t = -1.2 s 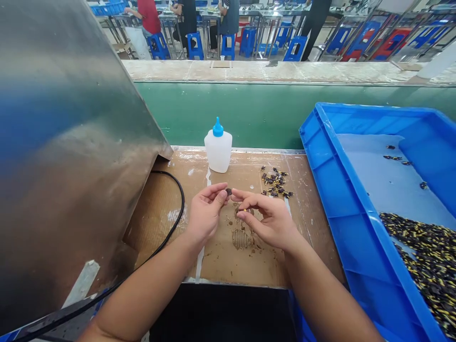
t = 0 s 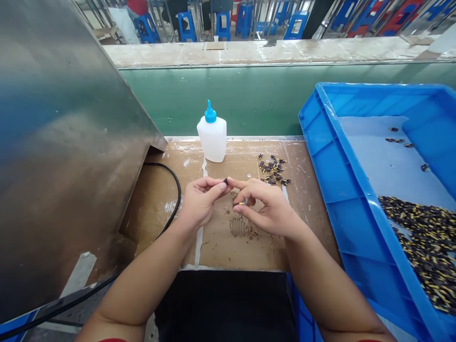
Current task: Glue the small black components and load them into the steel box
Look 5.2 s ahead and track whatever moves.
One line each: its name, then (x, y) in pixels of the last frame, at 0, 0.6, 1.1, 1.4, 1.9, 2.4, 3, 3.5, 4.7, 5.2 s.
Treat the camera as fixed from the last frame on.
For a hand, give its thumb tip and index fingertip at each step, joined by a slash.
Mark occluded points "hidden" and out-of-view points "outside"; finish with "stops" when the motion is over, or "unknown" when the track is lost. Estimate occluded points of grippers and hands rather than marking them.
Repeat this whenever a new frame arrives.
small black plastic shell: (226, 181) (226, 183) (228, 187) (223, 186) (219, 180) (219, 181) (219, 181) (219, 180) (220, 182) (217, 179)
small black and yellow component: (235, 204) (237, 205) (246, 192) (250, 193) (240, 198) (243, 196) (243, 198) (248, 194) (244, 199) (249, 199)
left hand: (230, 183)/(223, 184) (231, 187)/(223, 189) (230, 191)/(220, 196) (227, 189)/(216, 193) (223, 183)/(215, 187) (222, 183)/(215, 187) (223, 182)/(214, 186) (222, 183)/(214, 186) (225, 187)/(221, 173) (223, 183)/(219, 172)
right hand: (234, 206)/(238, 208) (236, 208)/(241, 210) (245, 192)/(248, 194) (250, 194)/(250, 196) (248, 198)/(239, 200) (247, 193)/(247, 197) (245, 196)/(249, 201) (252, 192)/(251, 195) (253, 200)/(253, 203) (256, 202)/(254, 203)

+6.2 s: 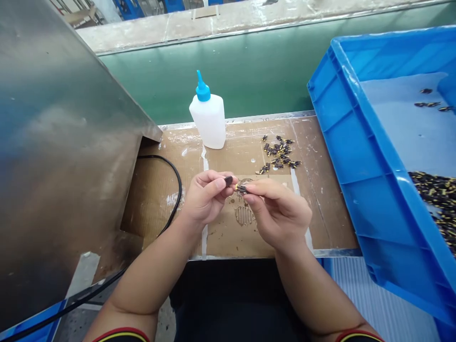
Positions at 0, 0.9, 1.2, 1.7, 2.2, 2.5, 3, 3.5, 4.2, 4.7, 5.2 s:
small black plastic shell: (229, 181) (237, 185) (238, 185) (241, 183) (243, 178) (243, 178) (246, 180) (246, 178) (243, 182) (247, 183) (250, 188)
small black and yellow component: (241, 189) (244, 188) (244, 188) (245, 186) (245, 180) (246, 181) (248, 181) (249, 181) (246, 185) (251, 184) (255, 185)
left hand: (231, 181)/(224, 186) (241, 186)/(235, 192) (240, 187)/(239, 191) (242, 190)/(242, 190) (243, 185)/(247, 177) (243, 188)/(247, 177) (248, 191)/(249, 180) (250, 189)/(248, 176) (245, 187)/(248, 178) (248, 188)/(250, 181) (251, 189)/(252, 182)
right hand: (245, 196)/(243, 190) (248, 194)/(246, 187) (249, 194)/(247, 187) (251, 192)/(247, 188) (251, 188)/(247, 183) (251, 188)/(247, 183) (253, 188)/(249, 184) (255, 184)/(252, 185) (248, 194)/(246, 193) (254, 189)/(255, 187) (261, 184)/(258, 177)

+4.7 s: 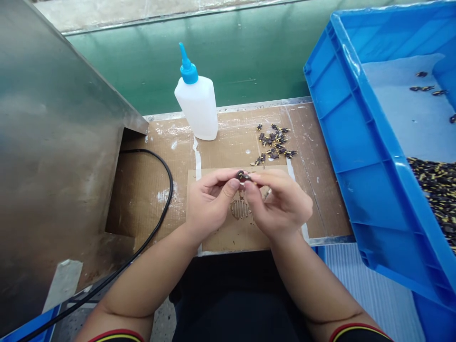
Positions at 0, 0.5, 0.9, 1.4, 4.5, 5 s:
small black plastic shell: (241, 176) (245, 181) (249, 183) (251, 182) hidden hidden
small black and yellow component: (245, 177) (250, 178) (254, 178) (255, 181) hidden hidden
left hand: (242, 181)/(244, 174) (245, 183)/(247, 175) (245, 185)/(250, 181) (244, 188)/(250, 184) (231, 177)/(233, 174) (222, 180)/(229, 181)
right hand: (249, 182)/(249, 180) (257, 176)/(253, 169) (262, 173)/(252, 169) (259, 171)/(250, 172) outside (306, 159)/(295, 153)

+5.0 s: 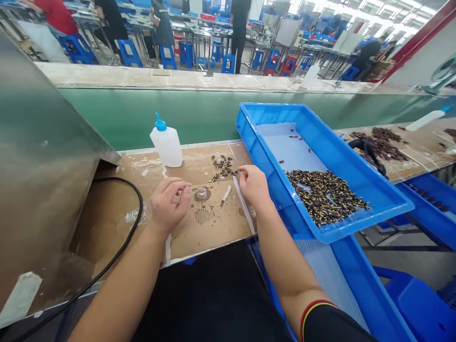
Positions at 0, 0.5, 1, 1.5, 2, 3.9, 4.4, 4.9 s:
small black and yellow component: (234, 173) (232, 167) (206, 188) (207, 188) (208, 188) hidden (219, 182) (209, 180)
left hand: (186, 188)/(190, 188) (188, 189)/(192, 188) (204, 195)/(204, 192) (204, 193)/(204, 190) (205, 194)/(205, 192) outside unknown
right hand: (241, 174)/(235, 172) (232, 166)/(231, 162) (207, 188)/(207, 185) stops

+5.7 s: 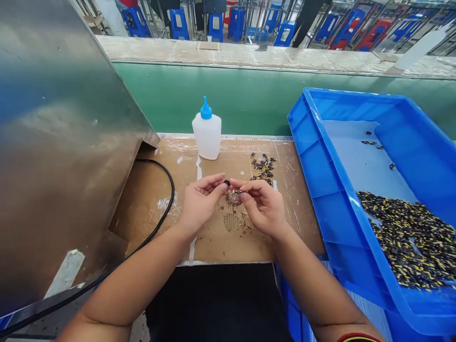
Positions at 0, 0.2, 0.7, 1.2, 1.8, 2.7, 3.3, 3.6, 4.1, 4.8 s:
small black and yellow component: (238, 192) (237, 193) (234, 198) (256, 189) (254, 189) (250, 186) (232, 196) (231, 197) (238, 190) (241, 192)
small black plastic shell: (227, 182) (227, 181) (228, 185) (221, 178) (222, 178) (223, 180) (220, 178) (219, 178) (219, 178) (227, 187)
left hand: (230, 185)/(226, 175) (229, 184)/(226, 183) (231, 189)/(228, 188) (224, 183)/(221, 183) (225, 184)/(222, 183) (226, 186)/(223, 184) (223, 184)/(221, 182) (224, 183)/(220, 182) (224, 183)/(220, 182) (228, 189)/(221, 191)
right hand: (240, 195)/(240, 191) (240, 194)/(237, 193) (238, 198)/(235, 199) (261, 191)/(259, 193) (256, 191)/(253, 190) (254, 188)/(251, 188) (238, 194)/(229, 195) (236, 195)/(227, 196) (242, 190)/(237, 191) (245, 199)/(246, 193)

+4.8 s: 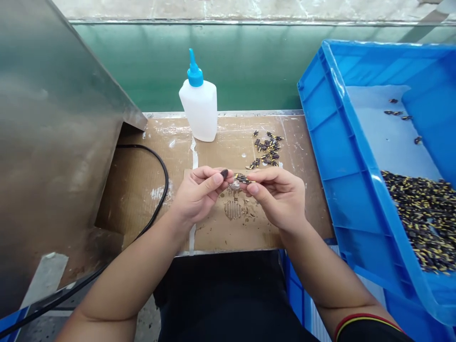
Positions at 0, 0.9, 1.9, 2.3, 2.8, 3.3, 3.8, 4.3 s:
small black plastic shell: (224, 174) (229, 179) (231, 180) (233, 179) (238, 172) (232, 174) (235, 176) (235, 178)
left hand: (226, 176)/(218, 179) (233, 183)/(225, 184) (235, 185)/(229, 183) (236, 185)/(232, 182) (239, 188)/(239, 176) (237, 179)/(237, 174) (236, 186)/(239, 176) (235, 183)/(236, 179)
right hand: (247, 187)/(248, 180) (243, 186)/(244, 182) (243, 190)/(241, 184) (241, 188)/(238, 186) (247, 181)/(239, 179) (238, 187)/(234, 184) (239, 191)/(235, 190) (239, 194)/(238, 195)

